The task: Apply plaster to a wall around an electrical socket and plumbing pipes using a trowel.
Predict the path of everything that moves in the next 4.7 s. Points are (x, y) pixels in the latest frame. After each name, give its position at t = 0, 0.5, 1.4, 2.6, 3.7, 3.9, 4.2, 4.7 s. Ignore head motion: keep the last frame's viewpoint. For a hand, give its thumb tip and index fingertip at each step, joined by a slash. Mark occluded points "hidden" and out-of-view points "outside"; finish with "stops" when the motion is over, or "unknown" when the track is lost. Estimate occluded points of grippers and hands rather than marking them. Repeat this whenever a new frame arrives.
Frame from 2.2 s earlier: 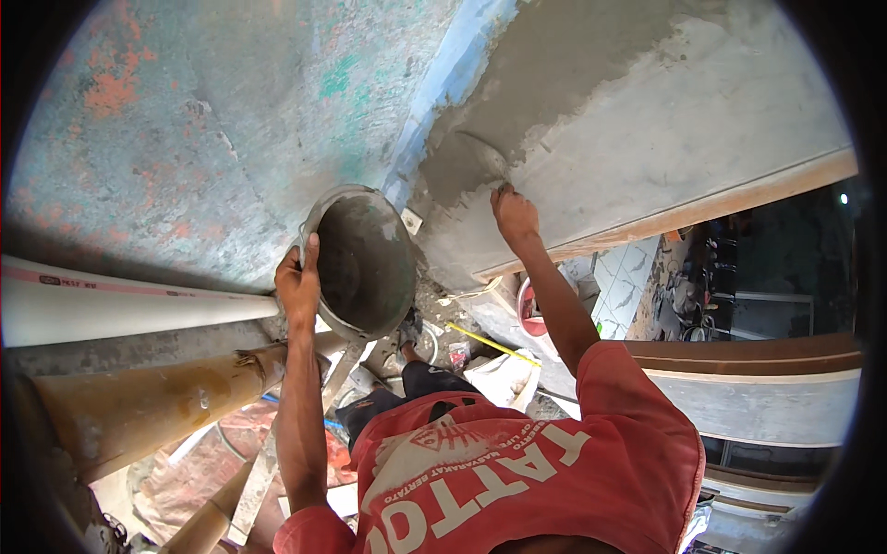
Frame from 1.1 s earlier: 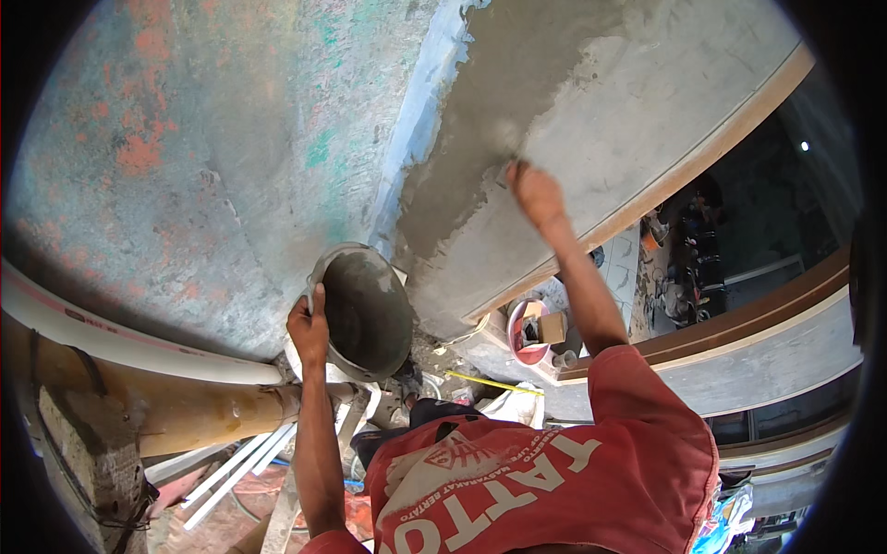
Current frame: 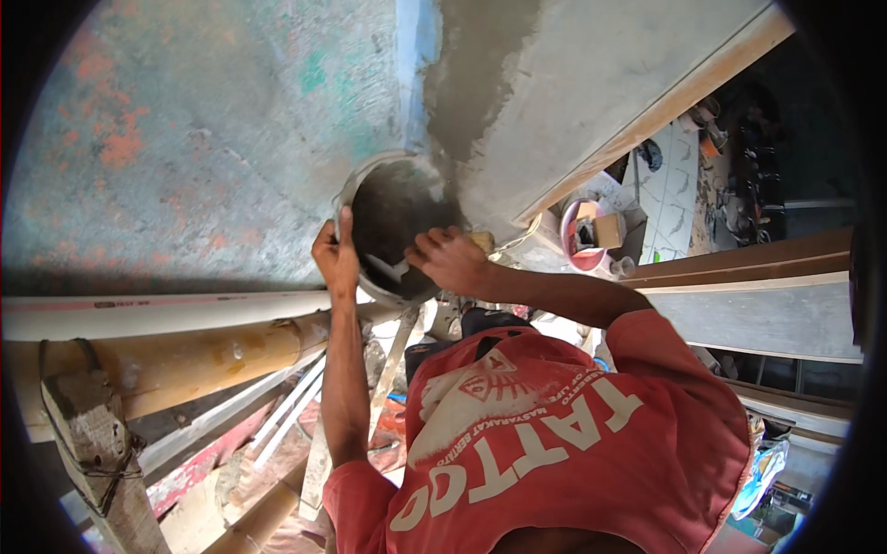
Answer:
wooden-handled metal trowel: (406, 263) (482, 161) (482, 95) outside outside (552, 2) outside outside
left hand: (346, 211)/(342, 246) (327, 212)/(334, 244) (338, 207)/(341, 242) stops
right hand: (430, 262)/(424, 249) (500, 201)/(505, 190) (496, 125)/(509, 128) (559, 23)/(567, 47) (576, 35)/(593, 49) (570, 31)/(585, 44) (600, 7)/(604, 33) (575, 26)/(591, 39)

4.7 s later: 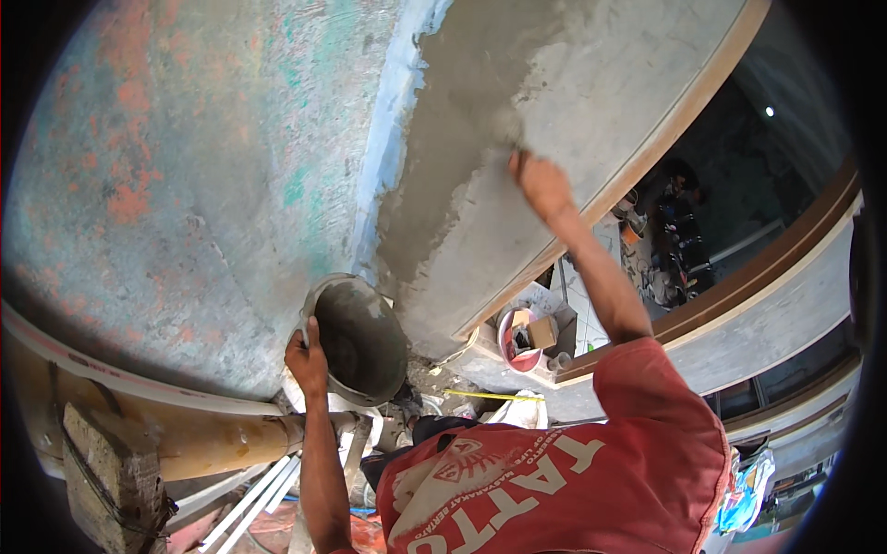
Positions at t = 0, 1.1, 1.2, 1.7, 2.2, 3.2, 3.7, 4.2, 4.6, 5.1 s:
gray plaster bucket: (355, 339) (360, 339) (359, 339) (359, 337) (360, 343) (375, 351) (367, 341) (372, 344) (405, 371) (395, 375)
wooden-handled metal trowel: (507, 133) (518, 40) (501, 67) (464, 136) outside (374, 381) (425, 330) (426, 313) (408, 309) (414, 313)
left hand: (313, 318)/(315, 342) (316, 317)/(317, 344) (316, 318)/(317, 344) (318, 315)/(318, 342) (317, 317)/(316, 344) (335, 320)/(321, 351) (320, 319)/(313, 351) (330, 364)/(340, 385) (370, 407)/(381, 422) (369, 409)/(381, 431)
right hand: (516, 157)/(527, 167) (536, 73)/(543, 99) (526, 80)/(538, 98) (478, 149)/(495, 163) (591, 16)/(603, 32) (406, 375)/(394, 367) (446, 361)/(450, 344) (432, 338)/(438, 336) (418, 326)/(423, 332) (425, 325)/(433, 329)

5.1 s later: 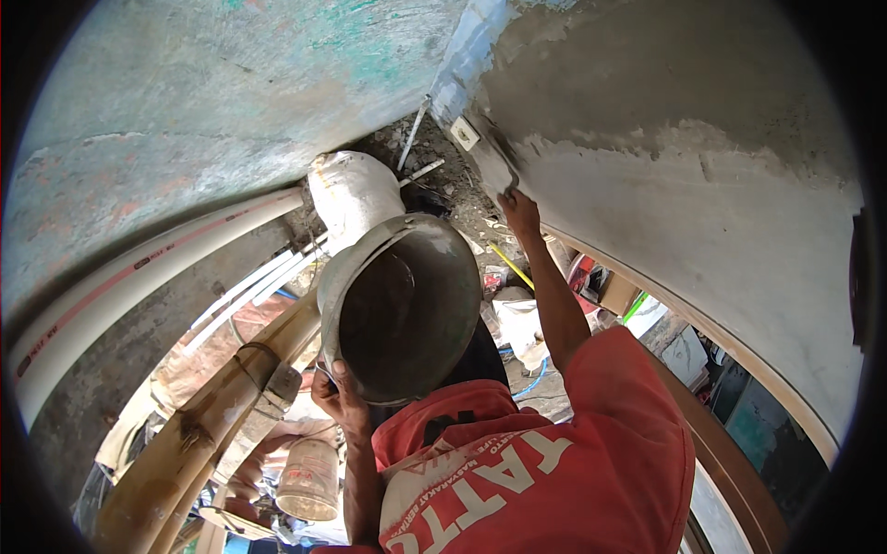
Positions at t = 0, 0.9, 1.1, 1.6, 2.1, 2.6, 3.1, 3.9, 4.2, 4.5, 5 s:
gray plaster bucket: (401, 309) (393, 303) (394, 298) (401, 298) (422, 292) (429, 299) (438, 268) (424, 322) (425, 327) (422, 318) (414, 318)
wooden-handled metal trowel: (496, 168) (494, 166) (495, 159) (523, 148) (449, 261) (445, 291) (436, 296) (497, 185) (487, 158) (510, 177) (479, 149)
left hand: (338, 362)/(346, 385) (327, 348)/(338, 372) (325, 351)/(337, 374) (332, 335)/(347, 345) (341, 295)/(353, 313) (375, 296)/(361, 321) (357, 279)/(361, 308) (373, 355)/(378, 374) (383, 357)/(386, 378) (377, 352)/(385, 369) (377, 354)/(385, 362)
right hand: (501, 191)/(509, 200) (497, 196)/(505, 202) (492, 189)/(501, 196) (525, 193)/(532, 198) (484, 283)/(476, 259) (474, 315)/(464, 293) (472, 333)/(478, 311) (489, 209)/(494, 210) (484, 183)/(486, 193) (508, 208)/(510, 218) (481, 170)/(488, 182)

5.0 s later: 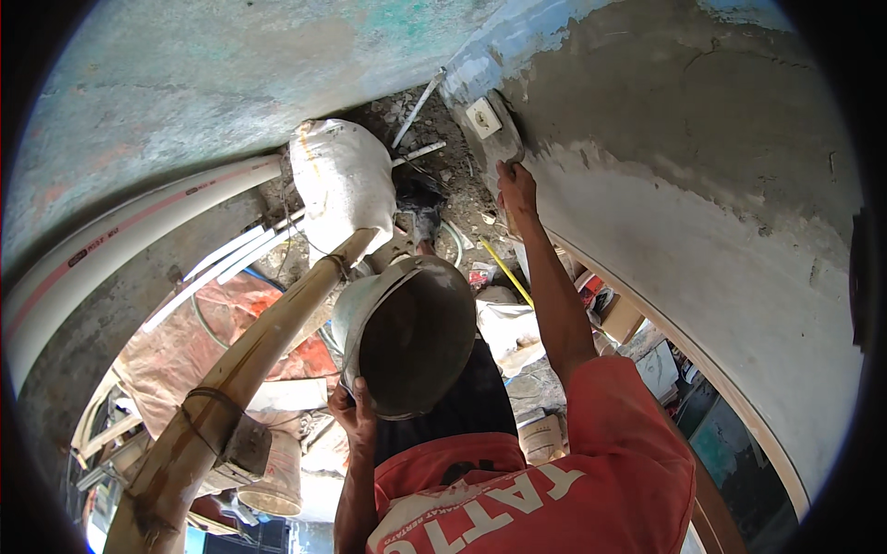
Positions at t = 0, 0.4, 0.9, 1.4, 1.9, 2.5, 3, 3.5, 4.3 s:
wooden-handled metal trowel: (503, 140) (544, 142) (567, 145) (536, 119) (523, 116) (507, 109) (580, 144) (538, 132) (524, 150)
left hand: (359, 378)/(367, 384) (360, 382)/(368, 390) (351, 377)/(360, 392) (350, 377)/(358, 392) (351, 380)/(358, 390) (341, 381)/(346, 392) (339, 379)/(345, 393) (335, 381)/(339, 394) (340, 376)/(336, 397)
right hand: (501, 164)/(506, 179) (531, 181)/(530, 196) (549, 188)/(545, 205) (526, 155)/(526, 171) (512, 147)/(514, 160) (501, 143)/(503, 154) (555, 193)/(556, 205) (531, 171)/(532, 185) (516, 184)/(521, 195)

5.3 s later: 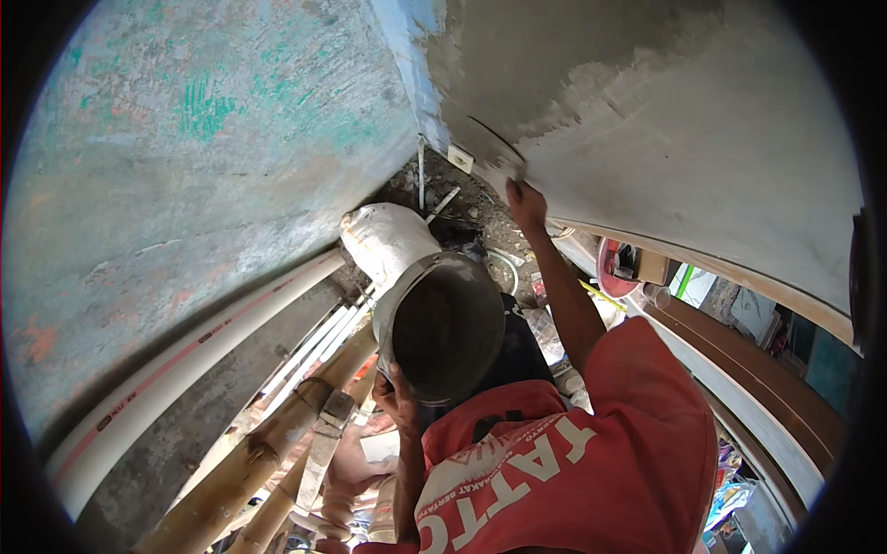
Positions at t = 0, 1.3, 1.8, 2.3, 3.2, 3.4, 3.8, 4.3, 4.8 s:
gray plaster bucket: (439, 328) (425, 318) (428, 321) (435, 314) (456, 378) (457, 380) (455, 365) (440, 354) (425, 359)
wooden-handled metal trowel: (498, 154) (507, 125) (568, 127) (614, 72) (470, 344) (452, 375) (471, 377) (529, 156) (581, 104)
left hand: (391, 364)/(400, 385) (384, 341)/(393, 356) (382, 341)/(391, 365) (380, 332)/(387, 354) (372, 370)/(377, 389) (366, 373)/(371, 389) (380, 359)/(379, 378) (377, 359)/(380, 384) (362, 368)/(372, 392)
right hand: (509, 182)/(517, 193) (518, 168)/(531, 179) (560, 183)/(568, 194) (618, 151)/(621, 168) (506, 358)/(502, 340) (495, 385)/(487, 367) (514, 409)/(518, 394) (533, 215)/(553, 212) (573, 173)/(580, 190)

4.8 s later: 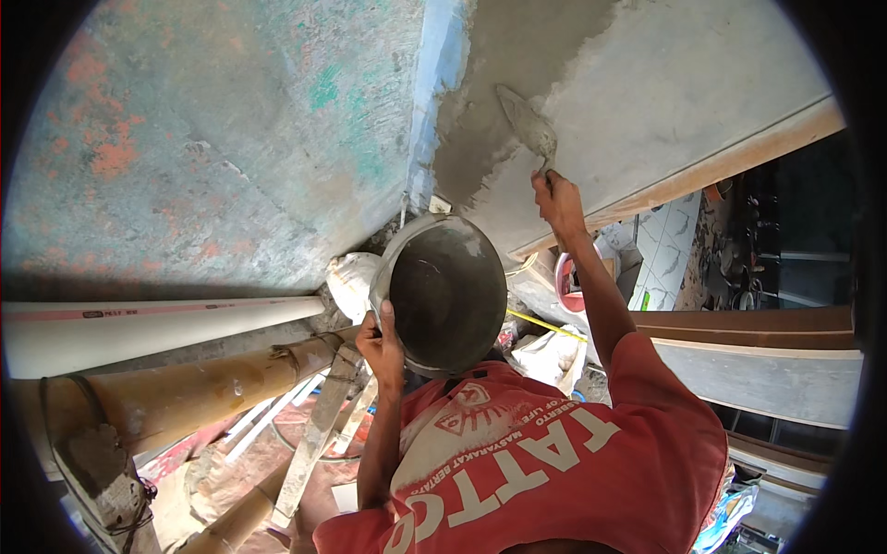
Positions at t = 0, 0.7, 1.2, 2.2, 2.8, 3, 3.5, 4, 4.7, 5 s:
gray plaster bucket: (439, 294) (427, 288) (427, 281) (419, 270) (417, 278) (420, 276) (414, 278) (420, 279) (473, 323) (475, 330)
wooden-handled metal trowel: (534, 133) (464, 187) (483, 145) (535, 137) (466, 184) (495, 155) (460, 189) (587, 116) (470, 310) (479, 339)
left hand: (386, 302)/(389, 334) (366, 308)/(378, 327) (361, 302)/(376, 311) (350, 295)/(365, 297) (352, 302)/(367, 313) (349, 298)/(366, 314) (350, 294)/(358, 296) (350, 280)/(359, 285) (416, 314)/(407, 339) (422, 320)/(414, 343)
right hand: (532, 174)/(537, 191) (473, 206)/(483, 210) (491, 178)/(502, 182) (531, 180)/(538, 189) (470, 209)/(480, 211) (498, 190)/(509, 194) (464, 219)/(467, 219) (581, 170)/(588, 169) (479, 348)/(485, 329) (493, 364)/(494, 346)

